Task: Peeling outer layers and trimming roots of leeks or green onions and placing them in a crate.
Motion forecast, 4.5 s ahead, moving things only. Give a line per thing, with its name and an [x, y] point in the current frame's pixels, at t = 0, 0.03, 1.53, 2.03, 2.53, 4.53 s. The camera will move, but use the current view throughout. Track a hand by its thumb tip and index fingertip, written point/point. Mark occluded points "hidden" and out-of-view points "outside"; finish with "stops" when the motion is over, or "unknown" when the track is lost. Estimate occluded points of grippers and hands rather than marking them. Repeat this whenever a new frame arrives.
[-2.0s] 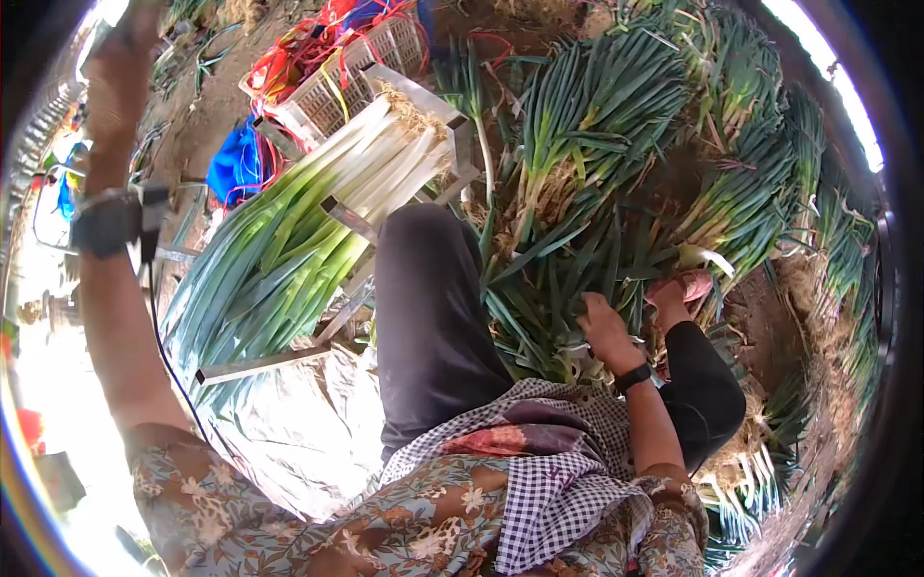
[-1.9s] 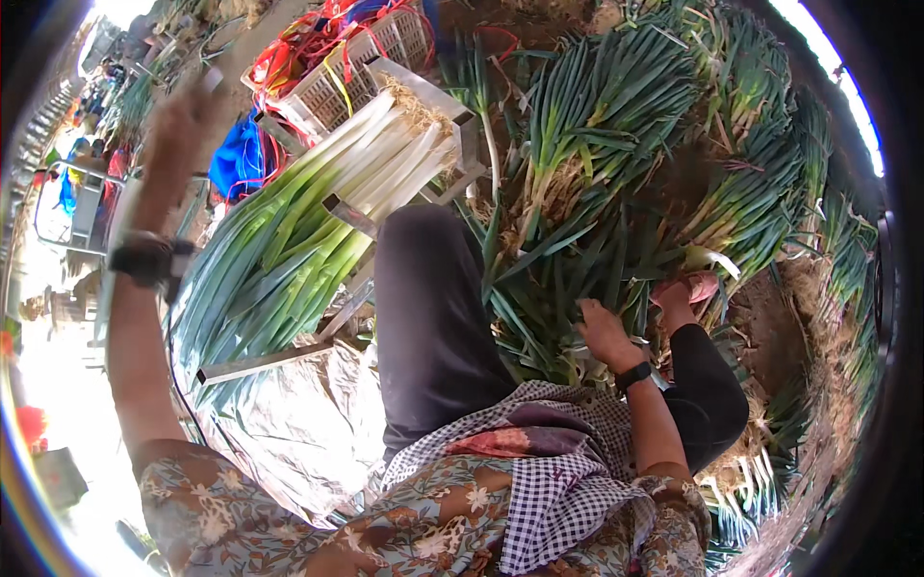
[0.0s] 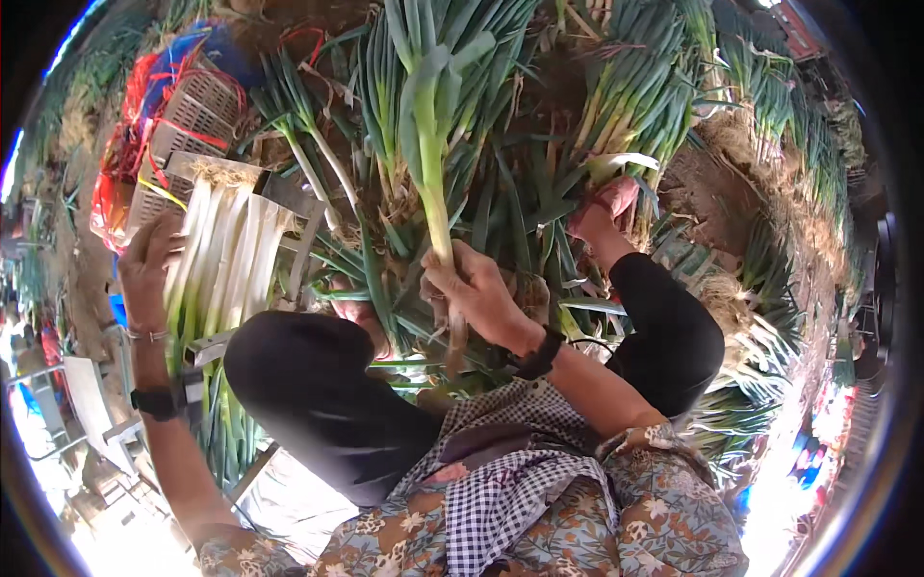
leek with long white stalk: [435, 202] [434, 204] [461, 213] [492, 234] [490, 237] [335, 172]
left hand: [163, 232]/[170, 215] [174, 227]/[185, 207] [456, 107]/[477, 99] [498, 152]/[502, 153] [499, 128]/[524, 134] [228, 38]/[263, 35]
right hand: [433, 267]/[427, 267] [435, 271]/[429, 271] [525, 211]/[510, 205] [492, 222]/[476, 220] [489, 270]/[496, 251] [505, 346]/[505, 338]

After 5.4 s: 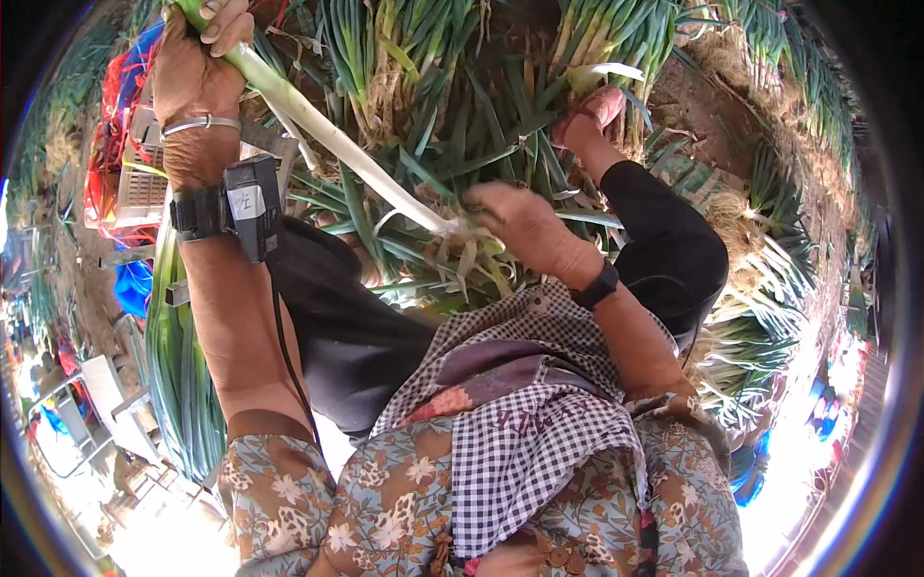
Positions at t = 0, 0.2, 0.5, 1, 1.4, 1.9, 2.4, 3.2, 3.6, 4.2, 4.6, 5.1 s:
leek with long white stalk: [296, 108] [313, 105] [266, 130] [257, 117] [254, 106] [236, 116] [250, 113] [260, 118] [250, 135] [258, 119] [285, 94] [315, 71]
left hand: outside outside [141, 21]/[151, 13] [116, 76]/[140, 56] [169, 43]/[189, 30] [119, 89]/[151, 73] [143, 69]/[171, 61] [142, 69]/[172, 61] [137, 84]/[163, 73] [174, 55]/[212, 43] [225, 44]/[252, 41] [274, 24]/[300, 25]
right hand: [488, 232]/[478, 210] [451, 197]/[421, 182] [439, 255]/[415, 240] [503, 214]/[507, 195] [386, 237]/[391, 220] [504, 250]/[498, 236] [398, 192]/[390, 185] [413, 210]/[398, 200] [429, 206]/[421, 156] [485, 119]/[481, 119] [425, 69]/[439, 68] [458, 25]/[450, 35]

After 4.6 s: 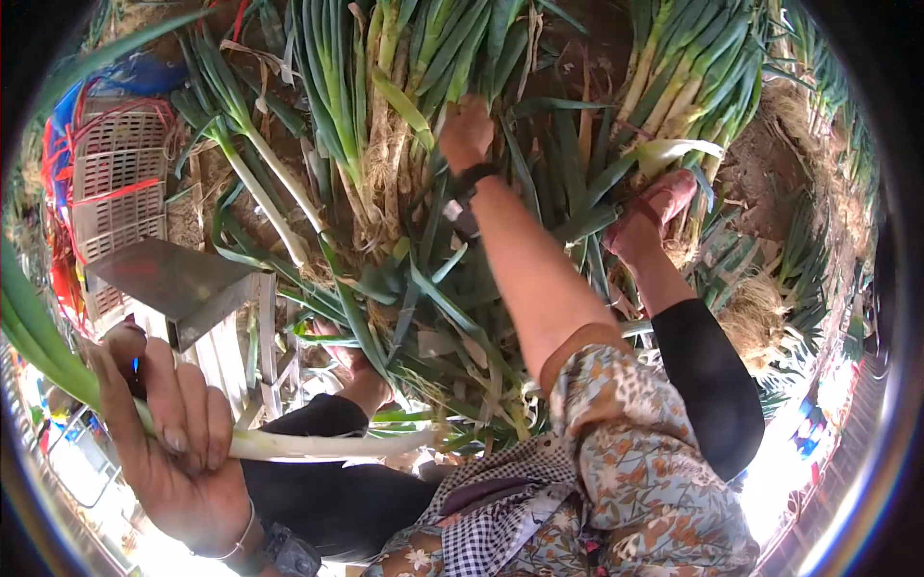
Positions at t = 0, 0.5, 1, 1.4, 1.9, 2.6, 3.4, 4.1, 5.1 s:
leek with long white stalk: [248, 444] [274, 415] [280, 468] outside [361, 518] [321, 494] [310, 448] [332, 415] [283, 435]
slender leek with long roots: hidden [496, 89] [580, 237] outside [426, 488] [375, 487] [359, 438] [398, 412] [305, 429]
left hand: [100, 360]/[131, 316] [142, 293]/[192, 261] [274, 409]/[331, 350] outside [368, 561]/[327, 510] [210, 544]/[176, 467] [227, 426]/[198, 366] [206, 365]/[216, 334] [131, 395]/[128, 358]
right hand: [440, 109]/[459, 105] [502, 76]/[487, 90] [552, 306]/[506, 291] outside/[418, 549] [559, 454]/[529, 421] [489, 450]/[500, 437] [471, 480]/[484, 484] [642, 375]/[625, 398] [499, 415]/[501, 412]

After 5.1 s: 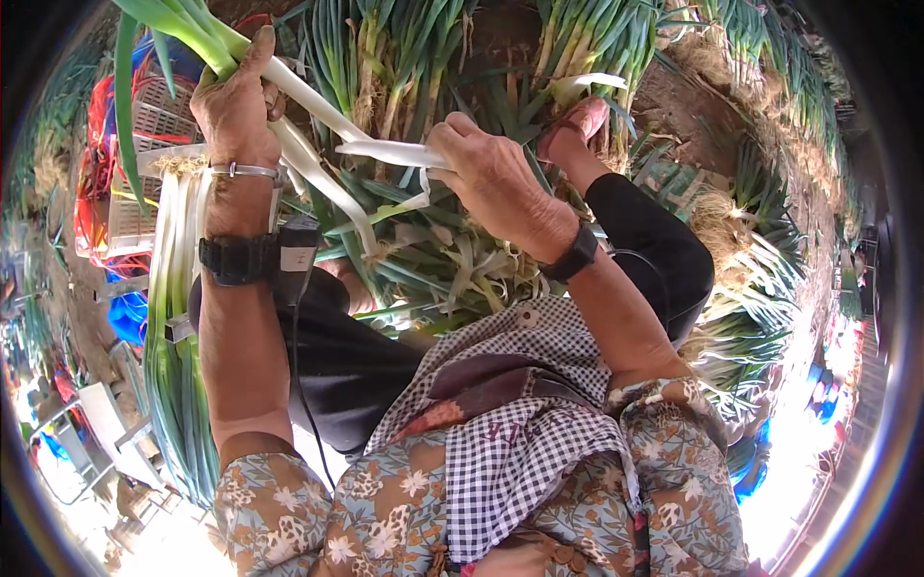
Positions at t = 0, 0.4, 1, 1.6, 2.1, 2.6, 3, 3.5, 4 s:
leek with long white stalk: [292, 147] [286, 152] [264, 146] [293, 149] [295, 139] [262, 130] [345, 138] [514, 242] [755, 315]
slender leek with long roots: [318, 105] [321, 122] [275, 121] [310, 105] [311, 95] [279, 96] [354, 106] [526, 227] [756, 318]
left hand: [267, 35]/[255, 48] [274, 39]/[262, 54] [221, 47]/[209, 64] [253, 54]/[241, 68] [243, 56]/[240, 76] [235, 43]/[239, 60] [339, 72]/[338, 61] [223, 58]/[249, 48] [311, 34]/[330, 31]
right hand: [444, 170]/[441, 150] [452, 199]/[452, 179] [516, 249]/[511, 227] [472, 174]/[483, 164] [553, 162]/[554, 142] [513, 234]/[510, 226] [452, 140]/[439, 106] [534, 281]/[519, 256] [752, 312]/[759, 303]

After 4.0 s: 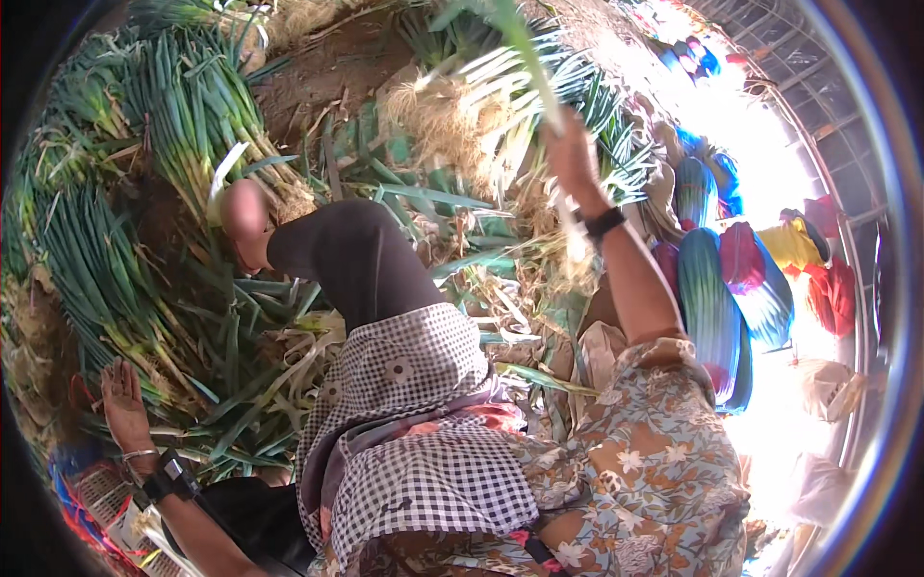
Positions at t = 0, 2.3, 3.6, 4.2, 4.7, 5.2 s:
thick leek with broad leaves: hidden [178, 361] [150, 380] [145, 382] [131, 384] [121, 400]
left hand: [103, 377]/[109, 359] [116, 367]/[124, 349] [109, 398]/[106, 377] [119, 391]/[118, 367] [229, 391]/[219, 376] [113, 410]/[119, 366]
right hand: [545, 126]/[545, 108] [241, 428]/[250, 422] [243, 406]/[239, 386] [222, 421]/[227, 412] [207, 445]/[213, 439] [223, 453]/[228, 451]

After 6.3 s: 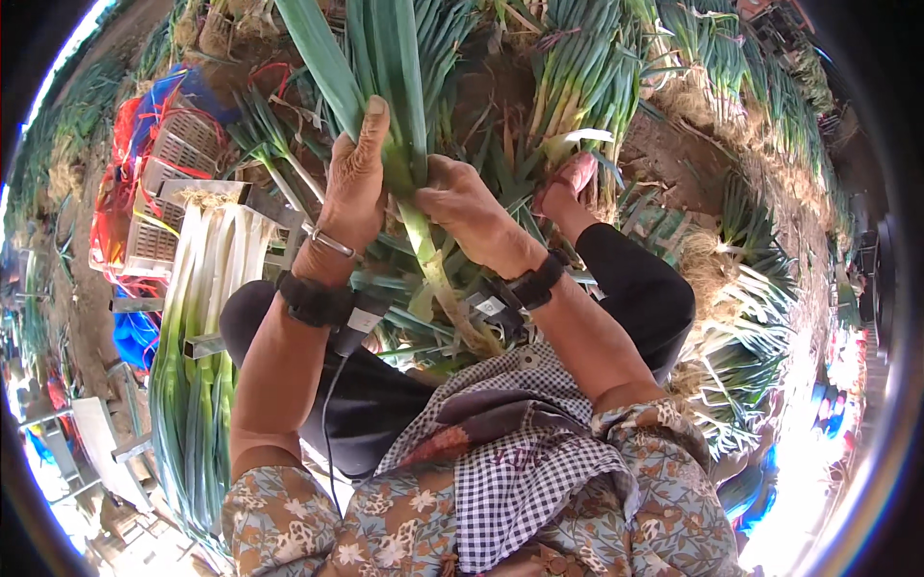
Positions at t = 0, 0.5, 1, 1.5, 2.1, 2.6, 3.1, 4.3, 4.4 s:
thick leek with broad leaves: [406, 199] [386, 193] [403, 187] [393, 190] [392, 189] [291, 166] [301, 158] [291, 157] [293, 157]
left hand: [372, 104]/[395, 108] [296, 87]/[373, 102] [330, 80]/[399, 79] [328, 87]/[358, 89] [331, 89]/[378, 91] [187, 86]/[231, 73] [226, 97]/[236, 99] [201, 93]/[214, 88] [206, 102]/[219, 94]
right hand: [410, 196]/[392, 178] [456, 269]/[454, 266] [422, 246]/[437, 220] [433, 245]/[433, 231] [460, 206]/[455, 186] [513, 339]/[510, 324] [407, 256]/[417, 228] [503, 310]/[490, 295] [473, 285]/[465, 262]

